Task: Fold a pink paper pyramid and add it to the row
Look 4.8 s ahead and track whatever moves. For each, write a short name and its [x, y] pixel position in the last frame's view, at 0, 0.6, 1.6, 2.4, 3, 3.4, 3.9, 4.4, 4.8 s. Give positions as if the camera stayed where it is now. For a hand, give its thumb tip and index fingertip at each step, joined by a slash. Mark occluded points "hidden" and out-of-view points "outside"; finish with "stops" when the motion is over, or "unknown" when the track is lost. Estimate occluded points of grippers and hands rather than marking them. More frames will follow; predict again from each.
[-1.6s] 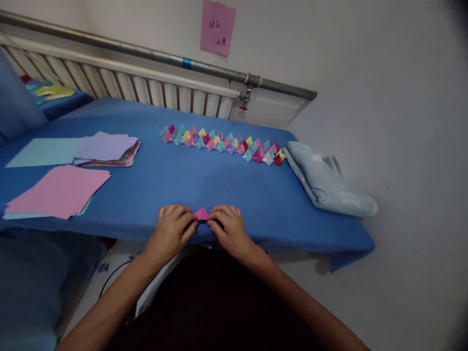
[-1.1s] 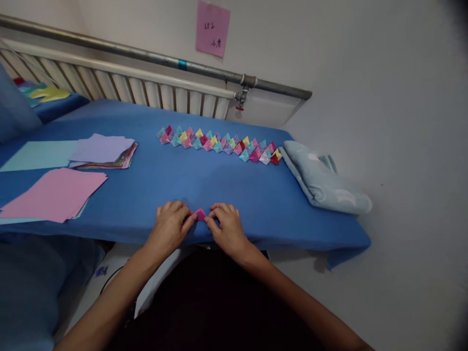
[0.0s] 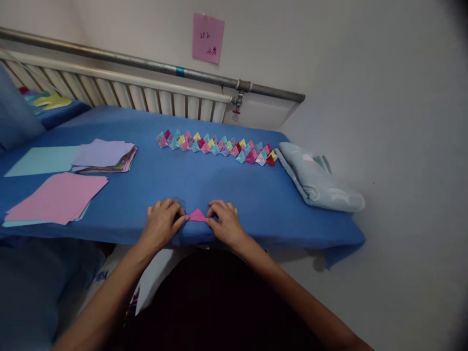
magenta folded origami paper: [197, 215] [197, 216] [188, 207] [196, 204] [192, 209] [193, 214] [195, 216] stops
left hand: [189, 215]/[183, 216] [190, 214]/[196, 213] [194, 207]/[196, 205] [192, 207]/[195, 199] [190, 208]/[188, 205] [193, 217]/[187, 204] [192, 222]/[191, 209] [193, 215]/[192, 221] [194, 217]/[192, 218]
right hand: [208, 218]/[208, 219] [201, 222]/[197, 217] [198, 209]/[196, 214] [201, 205]/[192, 202] [203, 214]/[192, 210] [205, 212]/[197, 208] [199, 218]/[194, 220] [199, 214]/[202, 227] [199, 214]/[202, 225]

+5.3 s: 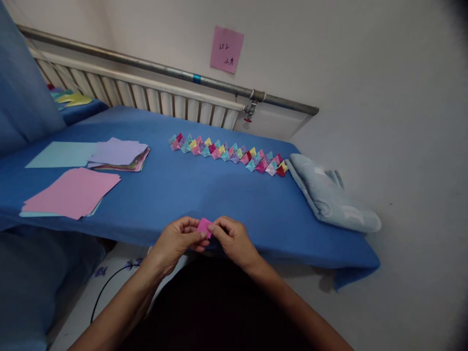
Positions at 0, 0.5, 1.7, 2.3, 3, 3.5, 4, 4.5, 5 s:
left hand: [210, 232]/[205, 227] [209, 229]/[207, 231] [207, 229]/[208, 226] [207, 227]/[209, 226] [205, 220]/[202, 226] [206, 224]/[208, 223] [195, 239]/[211, 225] [201, 230]/[206, 229] [206, 225]/[210, 223]
right hand: [209, 224]/[212, 236] [207, 227]/[210, 238] [216, 230]/[210, 228] [215, 226]/[211, 228] [213, 220]/[215, 227] [210, 218]/[217, 226] [215, 223]/[219, 224] [216, 222]/[219, 224] [219, 221]/[222, 221]

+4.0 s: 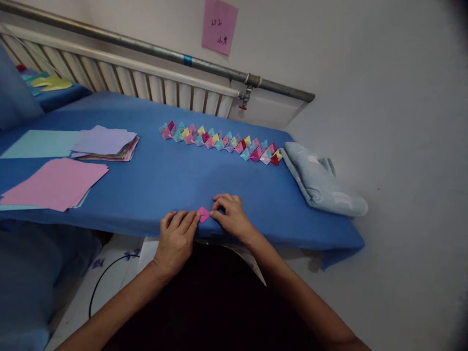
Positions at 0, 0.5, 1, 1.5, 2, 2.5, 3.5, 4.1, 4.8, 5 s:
magenta folded origami paper: [203, 214] [202, 216] [201, 218] [202, 202] [205, 205] [204, 216] stops
left hand: [189, 228]/[204, 214] [195, 218]/[200, 217] [199, 214]/[204, 212] [202, 203]/[194, 203] [201, 205]/[202, 209] [200, 221]/[203, 218] [201, 211]/[197, 217] [201, 211]/[192, 215] [200, 212]/[191, 211] [199, 212]/[190, 211]
right hand: [209, 211]/[213, 212] [210, 211]/[213, 212] [213, 209]/[216, 209] [205, 209]/[206, 208] [209, 208]/[204, 207] [209, 220]/[205, 218] [209, 212]/[211, 219] [208, 211]/[212, 217] [202, 213]/[209, 214] [203, 214]/[209, 214]

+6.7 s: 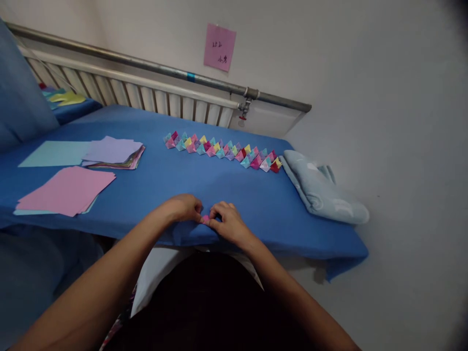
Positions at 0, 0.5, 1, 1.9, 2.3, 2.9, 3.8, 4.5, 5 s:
left hand: [202, 219]/[196, 218] [201, 219]/[195, 218] [203, 219]/[194, 218] [200, 215]/[203, 215] [205, 217]/[206, 220] [206, 220]/[206, 223] [208, 218]/[205, 217] [205, 218]/[205, 218] [199, 213]/[200, 208]
right hand: [207, 219]/[211, 220] [211, 220]/[212, 221] [204, 218]/[210, 220] [210, 222]/[210, 218] [210, 218]/[207, 218] [209, 218]/[207, 223] [218, 216]/[215, 221] [214, 221]/[207, 218] [214, 219]/[208, 221]

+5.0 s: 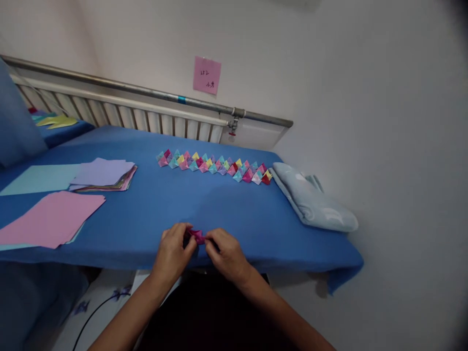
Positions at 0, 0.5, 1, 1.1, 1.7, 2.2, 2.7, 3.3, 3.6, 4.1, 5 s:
left hand: [193, 235]/[194, 229] [189, 231]/[193, 226] [187, 231]/[193, 223] [187, 232]/[192, 222] [194, 232]/[192, 220] [192, 232]/[190, 226] [193, 231]/[191, 231] [190, 229]/[195, 228] [191, 233]/[186, 237] [188, 232]/[194, 228] [188, 230]/[191, 234]
right hand: [209, 240]/[203, 242] [204, 240]/[203, 245] [203, 232]/[198, 236] [203, 231]/[196, 236] [203, 231]/[195, 235] [202, 229]/[199, 239] [207, 230]/[194, 234] [204, 243]/[201, 236] [204, 229]/[201, 224] [198, 235]/[196, 224] [202, 232]/[198, 228]

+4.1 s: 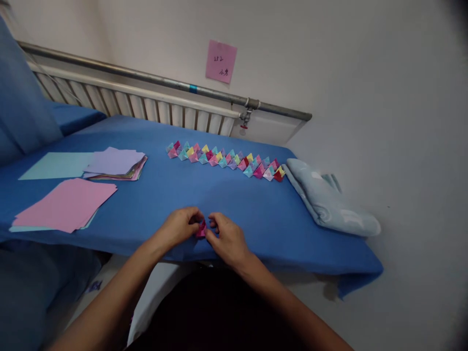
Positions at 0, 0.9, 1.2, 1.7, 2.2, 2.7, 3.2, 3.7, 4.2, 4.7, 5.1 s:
left hand: [198, 226]/[204, 222] [198, 224]/[200, 228] [199, 220]/[199, 224] [200, 223]/[204, 224] [203, 220]/[204, 223] [197, 220]/[200, 219] [200, 234]/[202, 232] [201, 235]/[199, 238] [198, 224]/[196, 224] [201, 219]/[200, 221] [202, 217]/[200, 220]
right hand: [208, 229]/[206, 218] [212, 227]/[209, 223] [213, 227]/[209, 231] [211, 230]/[204, 227] [212, 230]/[204, 226] [218, 226]/[209, 227] [210, 237]/[205, 233] [209, 236]/[206, 238] [214, 222]/[212, 221] [209, 219]/[208, 223] [209, 218]/[209, 223]

